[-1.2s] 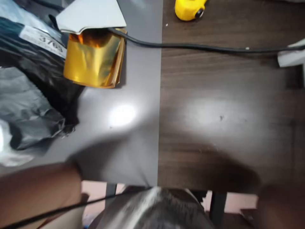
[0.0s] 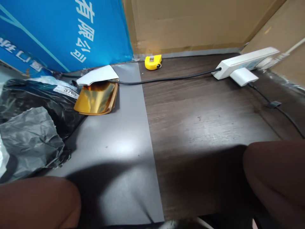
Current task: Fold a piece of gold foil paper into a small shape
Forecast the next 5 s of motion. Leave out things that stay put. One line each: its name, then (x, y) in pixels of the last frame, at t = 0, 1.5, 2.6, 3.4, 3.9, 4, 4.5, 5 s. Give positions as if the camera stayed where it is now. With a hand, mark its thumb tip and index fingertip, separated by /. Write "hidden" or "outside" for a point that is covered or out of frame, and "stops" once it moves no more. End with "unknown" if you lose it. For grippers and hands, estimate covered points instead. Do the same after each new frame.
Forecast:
gold foil sheet with white back: (96, 99) (105, 95) (158, 108) (160, 97) (152, 98) (152, 96) (158, 110) (155, 112)

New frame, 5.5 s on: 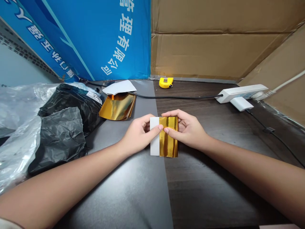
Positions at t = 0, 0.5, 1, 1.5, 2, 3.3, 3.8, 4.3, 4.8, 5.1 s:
gold foil sheet with white back: (164, 137) (164, 138) (164, 138) (163, 137) (163, 139) (162, 125) (167, 134) (165, 133) stops
left hand: (166, 127)/(159, 127) (165, 126)/(159, 129) (165, 124)/(158, 130) (163, 123)/(154, 129) (163, 122)/(155, 129) (151, 123)/(147, 124) (159, 132)/(163, 123) (161, 137)/(160, 124) (147, 132)/(152, 129) (155, 128)/(154, 125)
right hand: (164, 130)/(162, 117) (163, 131)/(160, 119) (163, 131)/(160, 119) (167, 120)/(164, 120) (169, 116)/(168, 125) (169, 123)/(167, 118) (170, 125)/(164, 120) (170, 129)/(163, 125) (175, 128)/(164, 123) (174, 126)/(166, 124)

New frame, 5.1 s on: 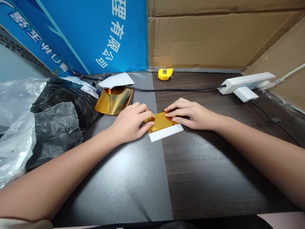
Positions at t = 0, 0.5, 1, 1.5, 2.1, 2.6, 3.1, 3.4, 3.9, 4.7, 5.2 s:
gold foil sheet with white back: (163, 126) (163, 127) (163, 128) (159, 134) (163, 125) (163, 119) (162, 118) (161, 119) (162, 122) (160, 120) (158, 118)
left hand: (153, 122)/(152, 119) (155, 125)/(153, 117) (155, 126)/(154, 118) (153, 120)/(157, 121) (161, 133)/(159, 119) (152, 121)/(156, 114) (151, 124)/(150, 124) (149, 126)/(151, 125) (149, 137)/(155, 129) (153, 132)/(160, 127) (152, 131)/(155, 128)
right hand: (173, 119)/(165, 117) (173, 120)/(165, 120) (171, 123)/(166, 120) (171, 137)/(168, 137) (160, 139)/(167, 123) (168, 123)/(168, 109) (169, 125)/(172, 122) (171, 128)/(172, 123) (176, 125)/(171, 123) (165, 134)/(157, 122) (163, 129)/(155, 122)

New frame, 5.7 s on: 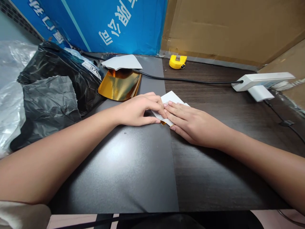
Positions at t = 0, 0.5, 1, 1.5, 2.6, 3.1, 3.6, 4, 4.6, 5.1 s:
gold foil sheet with white back: (169, 109) (170, 110) (170, 110) (170, 110) (171, 118) stops
left hand: (161, 122)/(166, 119) (157, 121)/(163, 121) (156, 120)/(162, 122) (158, 121)/(161, 123) (164, 130)/(174, 126) (163, 130)/(173, 126) (162, 129)/(170, 125) (163, 128)/(171, 125) (169, 150)/(181, 150) (163, 133)/(171, 116)
right hand: (171, 126)/(163, 113) (171, 132)/(163, 112) (172, 134)/(164, 112) (172, 131)/(170, 107) (178, 123)/(171, 105) (178, 137)/(170, 101) (176, 138)/(171, 99) (175, 125)/(171, 99) (176, 126)/(172, 99) (181, 125)/(170, 99)

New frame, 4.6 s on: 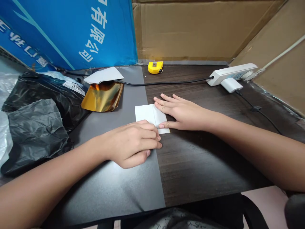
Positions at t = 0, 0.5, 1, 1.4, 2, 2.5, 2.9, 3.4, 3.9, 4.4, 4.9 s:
left hand: (149, 152)/(162, 150) (146, 136)/(153, 119) (143, 126)/(151, 119) (148, 123)/(155, 116) (148, 136)/(159, 127) (150, 142)/(160, 129) (149, 143)/(161, 129) (149, 142)/(162, 130) (149, 142)/(162, 130) (149, 142)/(162, 131) (149, 142)/(159, 131)
right hand: (158, 128)/(154, 103) (162, 126)/(151, 103) (164, 126)/(157, 119) (159, 127)/(157, 123) (162, 128)/(160, 124) (163, 126)/(161, 123) (165, 126)/(161, 124) (164, 128)/(163, 124) (164, 128)/(163, 124) (164, 129)/(162, 123) (163, 129)/(155, 120)

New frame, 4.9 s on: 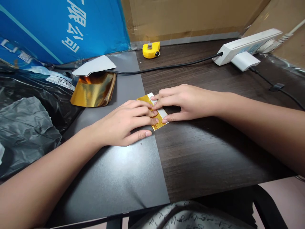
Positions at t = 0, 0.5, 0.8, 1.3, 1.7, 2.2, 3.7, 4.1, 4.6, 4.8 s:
gold foil sheet with white back: (153, 112) (152, 112) (152, 112) (154, 112) (153, 112) (152, 113) (152, 113) (152, 115) (152, 119) (153, 120)
left hand: (148, 136)/(159, 124) (147, 133)/(159, 124) (145, 130)/(153, 124) (140, 119)/(145, 115) (136, 109)/(138, 105) (148, 139)/(150, 138) (132, 99)/(131, 100) (148, 118)/(145, 108) (144, 114)/(138, 111) (144, 115)/(138, 112)
right hand: (163, 121)/(153, 112) (160, 116)/(155, 115) (158, 119)/(150, 113) (158, 121)/(152, 115) (158, 120)/(152, 114) (159, 117)/(154, 119) (158, 119)/(152, 113) (155, 117)/(155, 114) (155, 117)/(155, 111) (156, 120)/(155, 113)

